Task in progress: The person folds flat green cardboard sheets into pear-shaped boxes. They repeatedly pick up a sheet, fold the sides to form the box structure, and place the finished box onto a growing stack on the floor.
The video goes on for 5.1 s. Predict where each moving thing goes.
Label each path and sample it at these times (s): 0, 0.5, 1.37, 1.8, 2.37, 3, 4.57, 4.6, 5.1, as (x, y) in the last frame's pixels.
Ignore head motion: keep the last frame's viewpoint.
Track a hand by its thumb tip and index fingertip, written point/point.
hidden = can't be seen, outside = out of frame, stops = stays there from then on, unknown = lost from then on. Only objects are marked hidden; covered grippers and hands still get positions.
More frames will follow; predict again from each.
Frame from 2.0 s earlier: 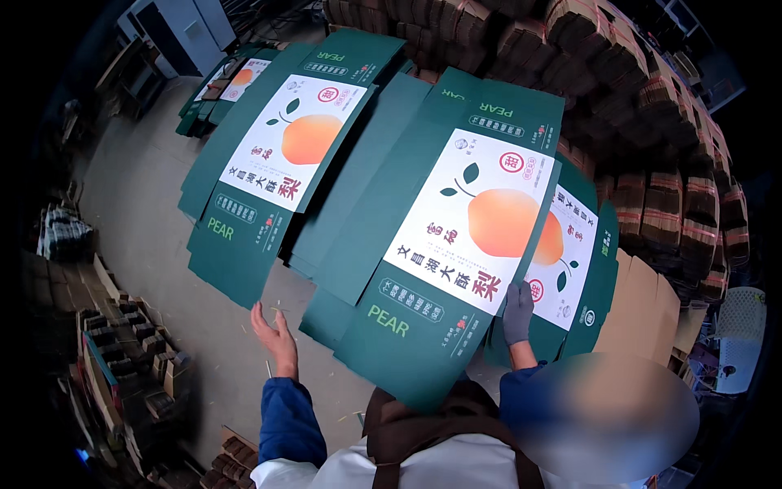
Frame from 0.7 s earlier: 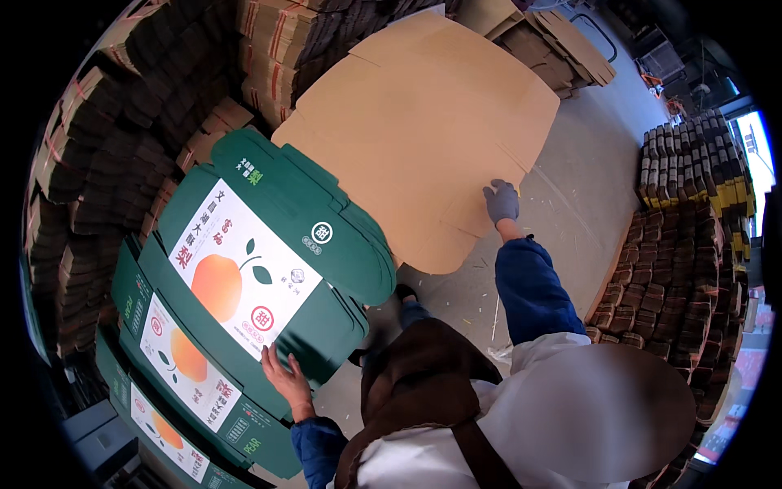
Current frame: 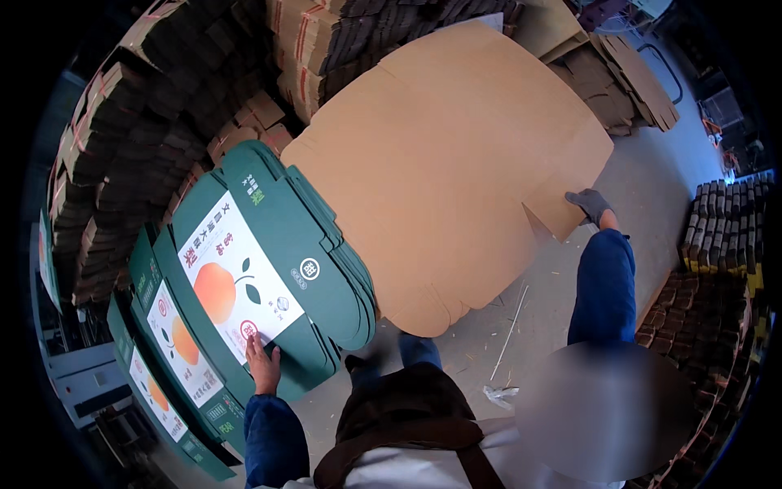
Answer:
green box sheet with rounded flaps and brown back: (446, 171) (492, 49) (175, 338) (202, 321) (208, 321) (217, 308) (211, 305) stops
left hand: (274, 353)/(253, 335) (284, 332)/(263, 320) (232, 392)/(229, 389) (247, 404)/(246, 401) (241, 395)/(229, 390) (248, 395)/(231, 385) stops

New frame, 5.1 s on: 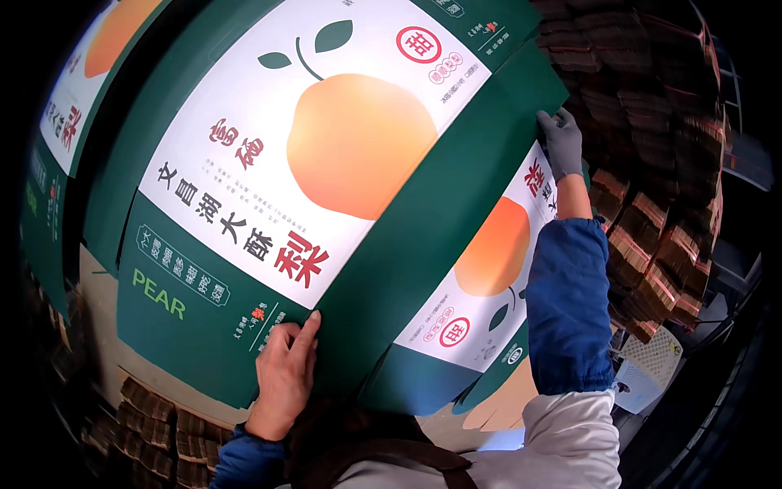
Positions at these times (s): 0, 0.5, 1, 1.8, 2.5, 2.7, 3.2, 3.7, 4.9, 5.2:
green box sheet with rounded flaps and brown back: (489, 263) (473, 271) (500, 264) stops
green PEAR printed box sheet: (92, 61) (92, 61) (92, 61) (92, 61) (126, 30) (118, 31) (99, 97) (305, 181) (335, 134) (335, 134)
green box sheet with rounded flaps and brown back: (503, 403) (503, 403) (503, 403) (503, 403) (503, 403) (503, 403) (503, 403) (503, 403) (526, 347) (526, 345)
left hand: (311, 345)/(316, 317) (308, 344)/(312, 317) (319, 342)/(325, 315) (326, 307)/(323, 280) (86, 288)/(88, 297) (79, 280)/(86, 293) (111, 375)/(111, 369) (209, 381)/(209, 370) (318, 322)/(327, 296) (315, 317)/(325, 287)
right hand: (537, 113)/(550, 105) (380, 138)/(383, 85) (449, 59)/(464, 28) (342, 176)/(360, 129) (299, 253)/(323, 204) (304, 250)/(325, 202) (149, 134)/(176, 133) (396, 245)/(398, 234) (509, 403)/(512, 407) (514, 402)/(517, 405)

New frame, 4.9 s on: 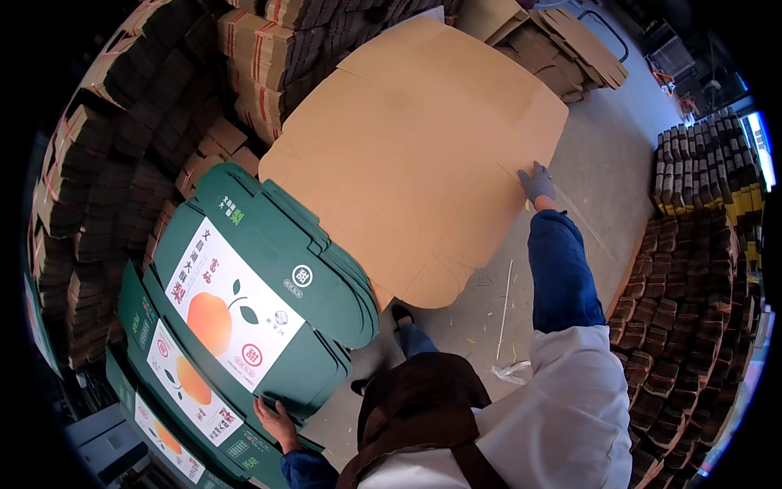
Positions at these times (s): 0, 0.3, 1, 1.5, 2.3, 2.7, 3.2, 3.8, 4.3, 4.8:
green box sheet with rounded flaps and brown back: (415, 159) (413, 159) (444, 21) outside (182, 366) (175, 342) (239, 292) (199, 352) (211, 351) (215, 341)
left hand: (277, 406)/(258, 400) (275, 406)/(256, 398) (290, 388)/(269, 381) (183, 409)/(204, 403) (242, 440)/(239, 432) (243, 419)/(243, 410) (201, 354)/(187, 350) (268, 427)/(271, 429) (263, 423)/(253, 422) (271, 422)/(251, 417)

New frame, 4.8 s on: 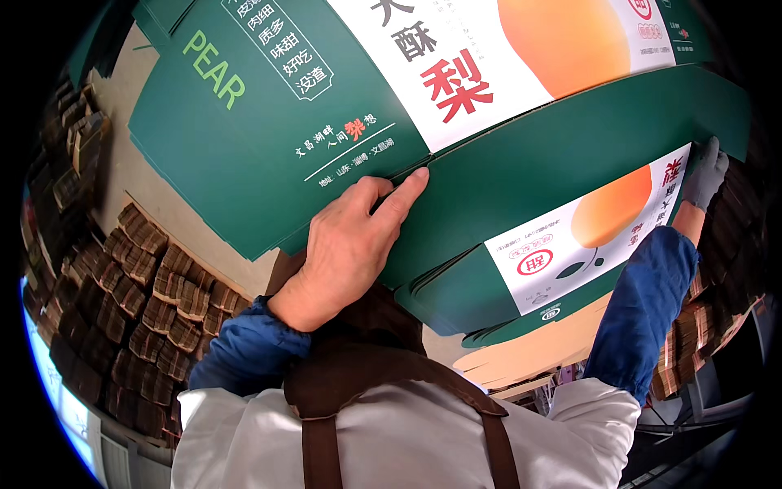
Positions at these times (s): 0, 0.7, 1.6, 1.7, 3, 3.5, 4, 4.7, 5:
green box sheet with rounded flaps and brown back: (595, 226) (604, 227) (603, 228) (604, 229) (579, 217) (577, 216) (571, 221) (601, 214) (601, 214)
left hand: (392, 217)/(421, 177) (401, 215)/(433, 171) (399, 217)/(430, 170) (400, 215)/(431, 169) (396, 211)/(420, 169) (396, 207)/(420, 166) (378, 210)/(396, 172) (406, 203)/(426, 166) (412, 182)/(422, 142)
right hand: (714, 139)/(706, 138) (713, 137)/(704, 137) (712, 137)/(706, 136) (714, 140)/(707, 138) (700, 139)/(695, 145) (691, 129)/(707, 141) (619, 21)/outside (509, 39)/(544, 7) (483, 31)/(520, 1)

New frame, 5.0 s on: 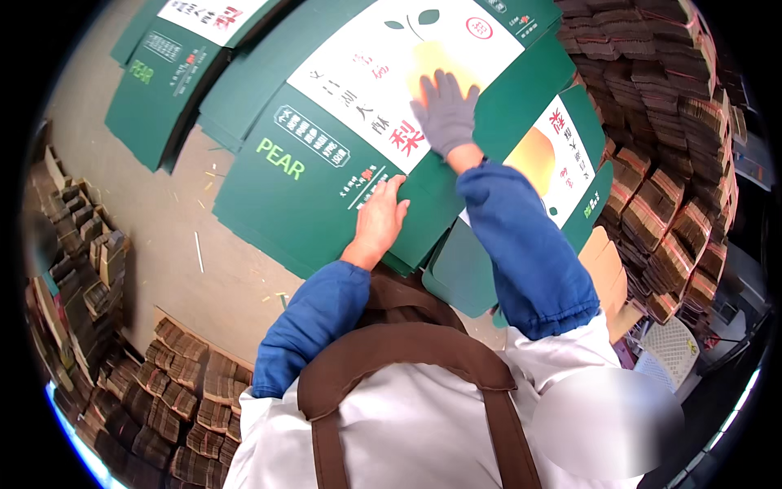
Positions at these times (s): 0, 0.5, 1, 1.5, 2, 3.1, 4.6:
green PEAR printed box sheet: (202, 12) outside outside outside (402, 67) (423, 72) (423, 72)
green box sheet with rounded flaps and brown back: (605, 275) (605, 275) (605, 275) (605, 275) (605, 275) (569, 308) (640, 359)
left hand: (400, 204)/(397, 180) (190, 138)/(173, 108) (190, 136)/(183, 110) (171, 114)/(143, 97) (249, 222)/(239, 215) (415, 256)/(431, 241) (557, 278)/(553, 269)
right hand: (404, 109)/(415, 82) (388, 152)/(403, 118) (264, 42)/(279, 57) (263, 41)/(269, 52) (431, 178)/(431, 174) (519, 338)/(526, 346) (692, 438)/(696, 432)

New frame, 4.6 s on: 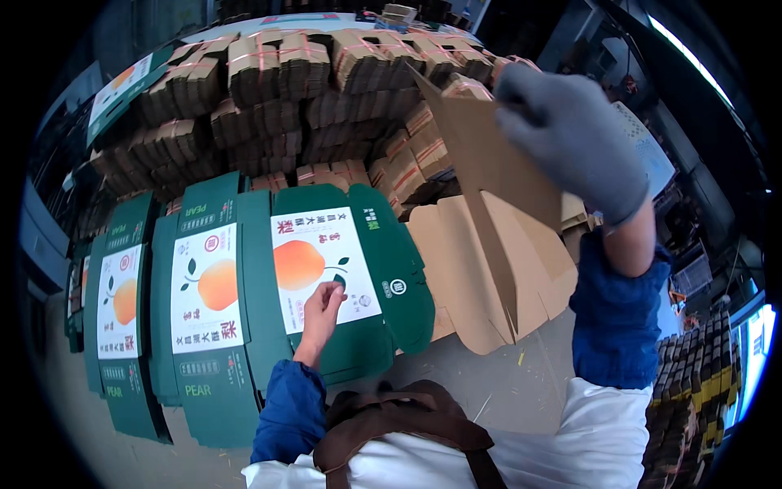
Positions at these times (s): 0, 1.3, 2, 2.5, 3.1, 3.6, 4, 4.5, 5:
green box sheet with rounded flaps and brown back: (501, 202) (277, 278) (294, 272) (296, 273) (299, 274) (299, 273) (286, 275) (264, 270) (262, 268)
left hand: (340, 287)/(343, 285) (265, 375)/(264, 374) (262, 363)/(248, 348) (270, 364)/(252, 347) (270, 364)/(254, 346) (270, 365)/(254, 346) (270, 366)/(254, 349) stops
right hand: (508, 110)/(512, 101) (308, 188)/(312, 188) (278, 173)/(290, 165) (271, 182)/(280, 172) (274, 183)/(284, 176) (273, 184)/(284, 176) (276, 187)/(284, 181) (274, 193)/(282, 190) (274, 195)/(282, 190)

